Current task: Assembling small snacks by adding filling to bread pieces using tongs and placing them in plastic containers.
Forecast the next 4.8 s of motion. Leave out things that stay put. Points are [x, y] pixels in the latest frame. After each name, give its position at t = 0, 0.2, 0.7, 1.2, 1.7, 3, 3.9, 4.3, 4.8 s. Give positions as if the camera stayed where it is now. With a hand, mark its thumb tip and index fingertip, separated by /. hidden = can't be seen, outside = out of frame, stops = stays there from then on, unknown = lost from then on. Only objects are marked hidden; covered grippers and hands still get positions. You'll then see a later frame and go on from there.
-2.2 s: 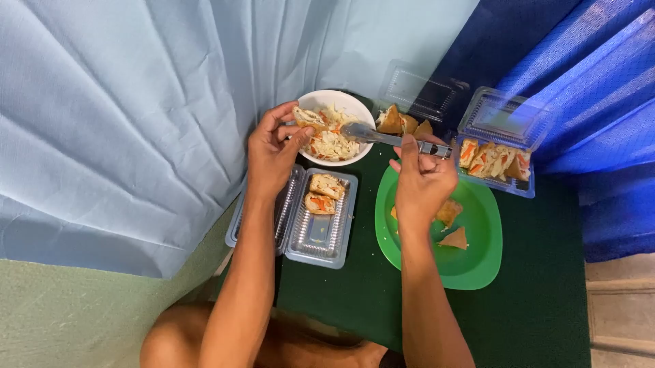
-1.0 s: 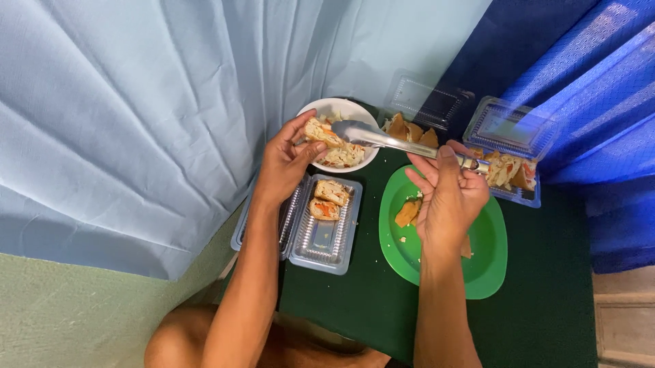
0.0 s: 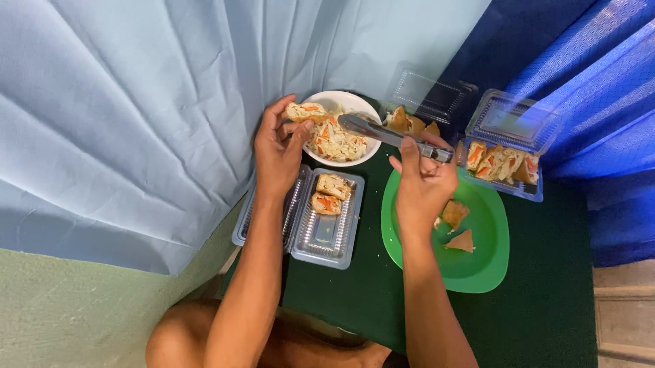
metal tongs: [395, 138] [386, 138] [416, 139] [409, 143] [407, 142] [423, 142] [388, 129] [373, 126] [410, 115]
stuffed bread piece: [307, 112] [307, 113] [306, 114] [323, 127] [329, 130] [312, 118] [307, 115] [304, 115] [309, 120]
left hand: [311, 121]/[293, 95] [311, 121]/[293, 95] [305, 127]/[288, 97] [326, 140]/[316, 103] [331, 145]/[321, 108] [315, 130]/[300, 105] [313, 128]/[294, 102] [310, 125]/[290, 98] [310, 131]/[293, 99]
right hand: [408, 138]/[422, 136] [397, 139]/[410, 136] [442, 144]/[454, 138] [445, 144]/[450, 139] [446, 142]/[442, 144] [449, 143]/[459, 143] [397, 131]/[410, 126] [375, 124]/[387, 119] [441, 115]/[453, 106]

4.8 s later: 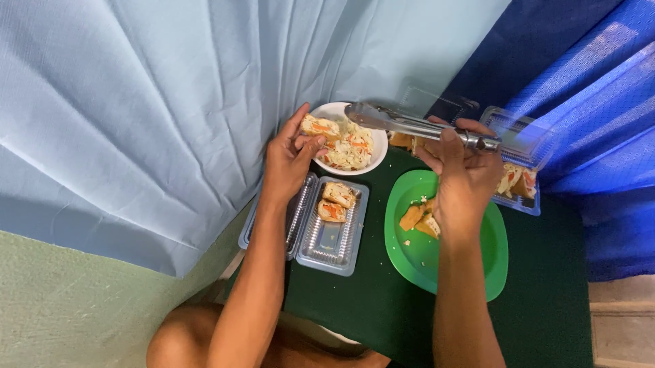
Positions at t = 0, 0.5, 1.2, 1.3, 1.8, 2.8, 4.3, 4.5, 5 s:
metal tongs: [422, 128] [416, 130] [410, 138] [408, 140] [431, 140] [415, 144] [410, 136] stops
stuffed bread piece: [320, 128] [329, 131] [331, 133] [331, 133] [325, 126] [326, 127] [330, 135] stops
left hand: [322, 138]/[306, 107] [329, 143]/[315, 109] [332, 144]/[323, 114] [332, 144]/[323, 114] [328, 136]/[312, 105] [329, 135]/[312, 106] [334, 147]/[326, 115] [336, 147]/[327, 117] [338, 149]/[330, 119]
right hand: [452, 129]/[463, 122] [451, 131]/[459, 122] [451, 138]/[447, 140] [447, 139]/[445, 141] [464, 137]/[470, 136] [420, 149]/[425, 137] [446, 131]/[439, 136] [443, 130]/[440, 135] [454, 128]/[453, 130]

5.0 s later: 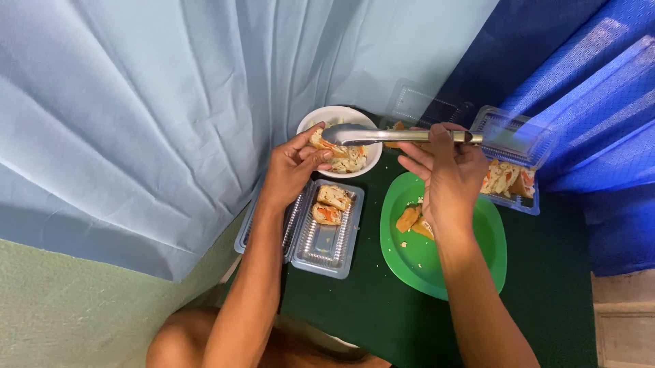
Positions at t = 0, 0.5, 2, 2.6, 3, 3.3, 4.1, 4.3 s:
metal tongs: [401, 136] [398, 136] [397, 148] [391, 147] [391, 141] [402, 140] [362, 156] [370, 136]
stuffed bread piece: [326, 142] [329, 147] [327, 144] [325, 145] [314, 146] [316, 143] [303, 132] [301, 134]
left hand: [329, 153]/[321, 124] [330, 152]/[324, 125] [345, 159]/[335, 128] [340, 155]/[332, 127] [331, 157]/[322, 128] [329, 155]/[318, 129] [315, 139]/[299, 122] [315, 140]/[298, 123]
right hand: [440, 129]/[440, 130] [428, 126]/[433, 126] [435, 146]/[434, 148] [431, 145]/[429, 149] [428, 134]/[427, 135] [437, 133]/[438, 136] [365, 156]/[378, 142] [361, 142]/[374, 129]

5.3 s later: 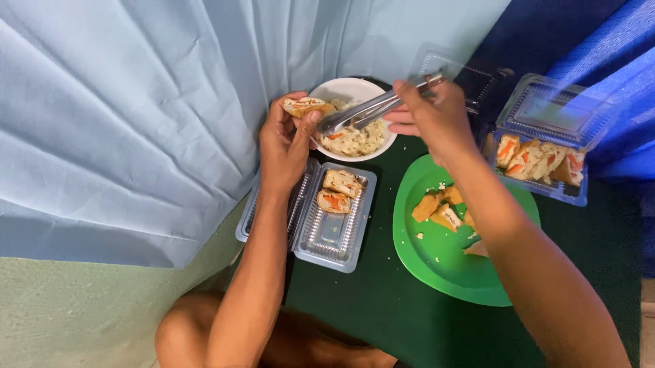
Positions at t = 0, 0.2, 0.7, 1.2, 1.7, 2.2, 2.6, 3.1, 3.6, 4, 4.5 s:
metal tongs: [380, 104] [394, 89] [407, 96] [423, 87] [406, 100] [439, 78] [428, 78] [414, 102] [433, 101] [411, 109] [437, 94]
stuffed bread piece: [308, 107] [306, 106] [309, 106] [310, 107] [315, 113] [325, 119] [330, 126] [330, 127] [313, 111] [314, 112] [326, 120]
left hand: [314, 114]/[303, 95] [316, 115]/[305, 96] [319, 115]/[301, 91] [319, 117]/[305, 93] [327, 120]/[313, 101] [330, 132]/[322, 102] [333, 139]/[326, 110] [334, 141]/[329, 111] [323, 120]/[307, 99] [323, 121]/[307, 100] [329, 134]/[321, 109]
right hand: [390, 87]/[405, 70] [393, 80]/[409, 61] [406, 96]/[423, 77] [430, 80]/[446, 67] [420, 88]/[432, 81] [466, 68]/[485, 42] [452, 71]/[471, 42] [456, 84]/[454, 86] [460, 89]/[470, 84] [421, 102]/[434, 93] [470, 88]/[487, 69]

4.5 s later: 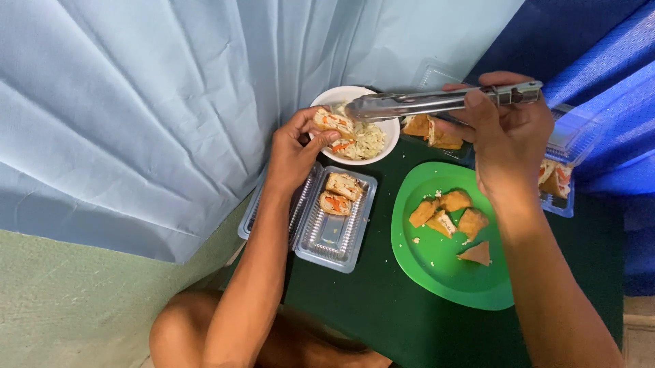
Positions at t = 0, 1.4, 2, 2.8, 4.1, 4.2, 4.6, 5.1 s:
metal tongs: [442, 101] [423, 116] [425, 133] [428, 132] [446, 123] [436, 128] [426, 121] [445, 104]
stuffed bread piece: [334, 124] [334, 127] [322, 114] [325, 118] [327, 121] [326, 121] [327, 121] [331, 127]
left hand: [336, 136]/[329, 113] [343, 137]/[332, 111] [327, 126]/[317, 106] [333, 128]/[318, 107] [334, 134]/[319, 113] [333, 134]/[317, 113] [335, 132]/[317, 112] [342, 141]/[323, 118]
right hand: [474, 97]/[488, 80] [469, 109]/[459, 113] [440, 128]/[455, 117] [445, 123]/[455, 114] [466, 118]/[481, 104] [452, 127]/[470, 107] [434, 114]/[449, 102] [492, 97]/[496, 95]

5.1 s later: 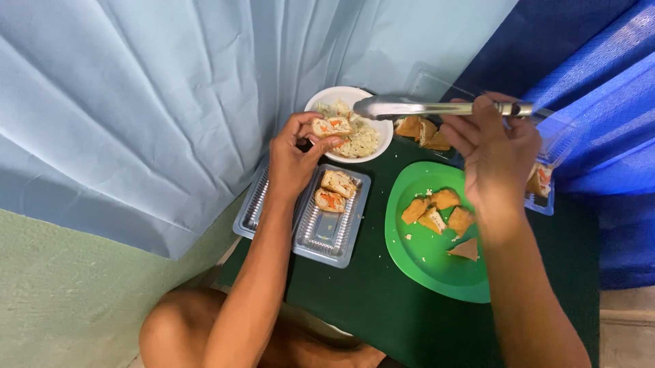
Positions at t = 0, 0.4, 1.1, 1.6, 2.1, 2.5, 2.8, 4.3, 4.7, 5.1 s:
metal tongs: [442, 108] [426, 116] [414, 122] [411, 120] [402, 127] [404, 126] [398, 129] [448, 114] [377, 132] [413, 105]
stuffed bread piece: [332, 128] [330, 128] [335, 134] [335, 134] [332, 136] [329, 135] [326, 134] [320, 128] stops
left hand: [341, 142]/[323, 120] [343, 141]/[322, 121] [343, 149]/[327, 122] [344, 150]/[329, 122] [344, 150]/[330, 121] [343, 148]/[332, 121] [341, 146]/[328, 118] [334, 139]/[317, 117] [330, 134]/[312, 113] [326, 136]/[314, 116]
right hand: [487, 103]/[490, 101] [468, 110]/[472, 108] [460, 115]/[458, 115] [457, 114]/[453, 116] [442, 120]/[437, 132] [437, 114]/[435, 120] [433, 122]/[431, 127] [486, 105]/[490, 104] [383, 126]/[399, 116] [414, 103]/[437, 87]

